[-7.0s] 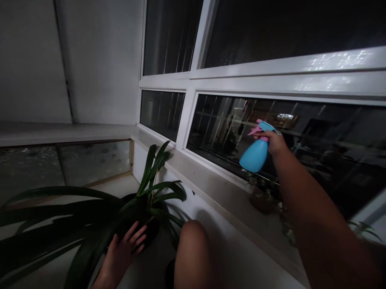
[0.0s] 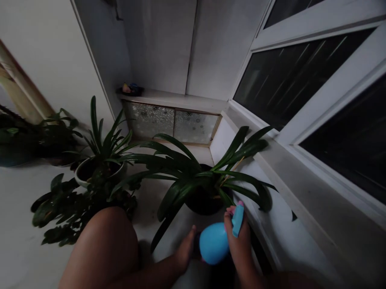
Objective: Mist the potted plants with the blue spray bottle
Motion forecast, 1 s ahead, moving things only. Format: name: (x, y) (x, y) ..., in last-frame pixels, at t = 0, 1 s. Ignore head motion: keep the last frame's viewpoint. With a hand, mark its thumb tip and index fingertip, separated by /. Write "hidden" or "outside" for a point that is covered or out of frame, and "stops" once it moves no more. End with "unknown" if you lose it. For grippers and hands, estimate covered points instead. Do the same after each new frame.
blue spray bottle with pink trigger: (218, 239) (223, 254)
left hand: (197, 222)/(209, 234) (212, 259)/(218, 276)

